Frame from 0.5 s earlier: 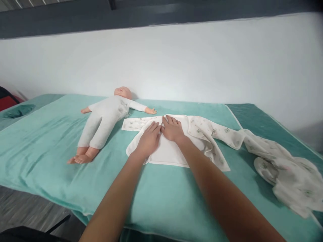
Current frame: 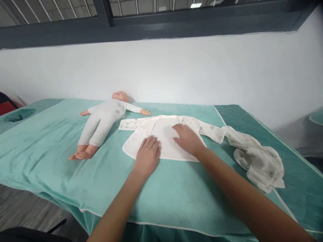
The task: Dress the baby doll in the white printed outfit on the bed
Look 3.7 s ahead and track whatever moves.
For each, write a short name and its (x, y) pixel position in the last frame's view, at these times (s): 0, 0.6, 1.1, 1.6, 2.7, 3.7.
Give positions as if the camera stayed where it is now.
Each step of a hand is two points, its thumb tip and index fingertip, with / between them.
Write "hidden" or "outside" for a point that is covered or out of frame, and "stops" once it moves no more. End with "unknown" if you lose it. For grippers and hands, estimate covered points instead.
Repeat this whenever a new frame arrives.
white printed baby shirt: (167, 138) (166, 138) (170, 138) (170, 138) (168, 139) (174, 142)
left hand: (160, 148)/(162, 143) (204, 148)/(196, 144) (216, 156)/(215, 154) (216, 157)/(217, 154) (214, 166)/(219, 169) (187, 117)/(183, 113)
right hand: (174, 139)/(173, 131) (195, 117)/(197, 120) (197, 116)/(196, 122) (199, 115)/(199, 118) (188, 130)/(186, 123) (211, 127)/(213, 130)

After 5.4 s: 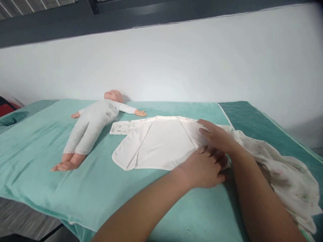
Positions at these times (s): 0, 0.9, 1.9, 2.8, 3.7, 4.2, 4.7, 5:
baby doll: (97, 115) (97, 115) (104, 114) (168, 132) (178, 128) stops
white printed baby shirt: (166, 143) (162, 148) (162, 148) (162, 148) (150, 147) (148, 148) stops
left hand: (230, 178)/(227, 161) (113, 144)/(118, 136) (85, 114)/(96, 119) (149, 134)/(152, 132) (138, 129)/(137, 129) (130, 126)/(128, 128) (138, 129)/(139, 132) (131, 126)/(134, 127)

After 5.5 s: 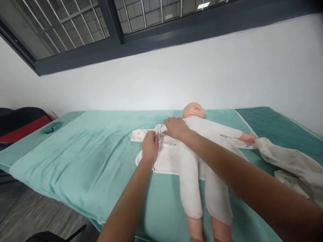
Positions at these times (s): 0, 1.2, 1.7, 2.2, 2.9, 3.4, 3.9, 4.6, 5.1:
baby doll: (199, 134) (184, 137) (185, 141) (183, 142) (184, 144) (184, 142) (184, 142) (179, 141) (175, 139)
white printed baby shirt: (169, 155) (201, 159) (202, 160) (166, 137) (167, 143) (167, 140) (205, 156) (205, 159) (208, 144)
left hand: (156, 134)/(157, 137) (169, 114)/(168, 119) (193, 126)/(192, 129) (174, 151)/(174, 160) (161, 176)/(163, 180) (171, 147)/(168, 134) (199, 123)/(195, 121) (201, 125)/(206, 124) (195, 128)/(199, 126)
right hand: (163, 131)/(166, 125) (199, 128)/(200, 119) (196, 131)/(198, 123) (196, 131)/(198, 123) (196, 132)/(198, 123) (225, 125)/(223, 123) (245, 126)/(243, 124) (222, 130)/(226, 133) (253, 114)/(244, 120)

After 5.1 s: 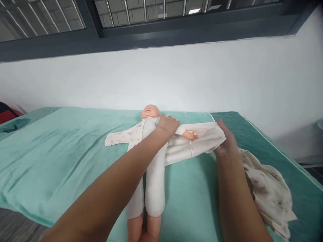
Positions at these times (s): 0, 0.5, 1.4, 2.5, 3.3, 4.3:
white printed baby shirt: (189, 145) (179, 151) (150, 147) (153, 150) (145, 151) (152, 146)
left hand: (171, 132)/(175, 129) (174, 128)/(176, 125) (139, 139)/(142, 135) (126, 169)/(127, 168) (128, 171)/(132, 166) (138, 138)/(145, 139)
right hand: (218, 120)/(211, 125) (181, 137)/(173, 126) (174, 152)/(169, 144) (185, 171)/(187, 166) (164, 167)/(155, 154) (172, 145)/(175, 144)

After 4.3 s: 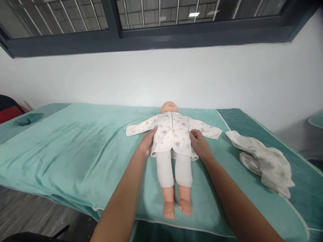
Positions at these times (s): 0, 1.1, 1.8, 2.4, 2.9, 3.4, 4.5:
white printed baby pants: (265, 161) (265, 161) (265, 161) (265, 161) (265, 161) (266, 170) (190, 222)
left hand: (158, 127)/(163, 128) (161, 124)/(166, 124) (135, 125)/(139, 120) (150, 125)/(157, 125) (161, 137)/(164, 133) (166, 152)/(166, 134) (167, 180)/(165, 172)
right hand: (189, 132)/(190, 133) (192, 129)/(193, 130) (222, 129)/(225, 127) (201, 129)/(202, 121) (211, 144)/(212, 132) (243, 146)/(246, 146) (201, 141)/(186, 121)

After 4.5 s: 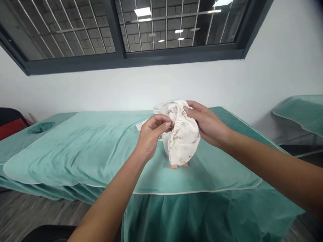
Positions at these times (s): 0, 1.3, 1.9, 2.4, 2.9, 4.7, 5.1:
white printed baby pants: (181, 132) (183, 135) (183, 136) (186, 134) (173, 125) (167, 143) (171, 141)
left hand: (172, 124)/(170, 122) (178, 123)/(174, 124) (179, 124)/(175, 125) (184, 137)/(180, 131) (163, 120)/(169, 114) (173, 118)/(175, 118) (167, 118)/(170, 114)
right hand: (183, 108)/(177, 105) (178, 124)/(177, 124) (181, 125)/(178, 125) (188, 116)/(187, 115) (182, 127)/(174, 117) (169, 121)/(167, 121) (175, 117)/(169, 124)

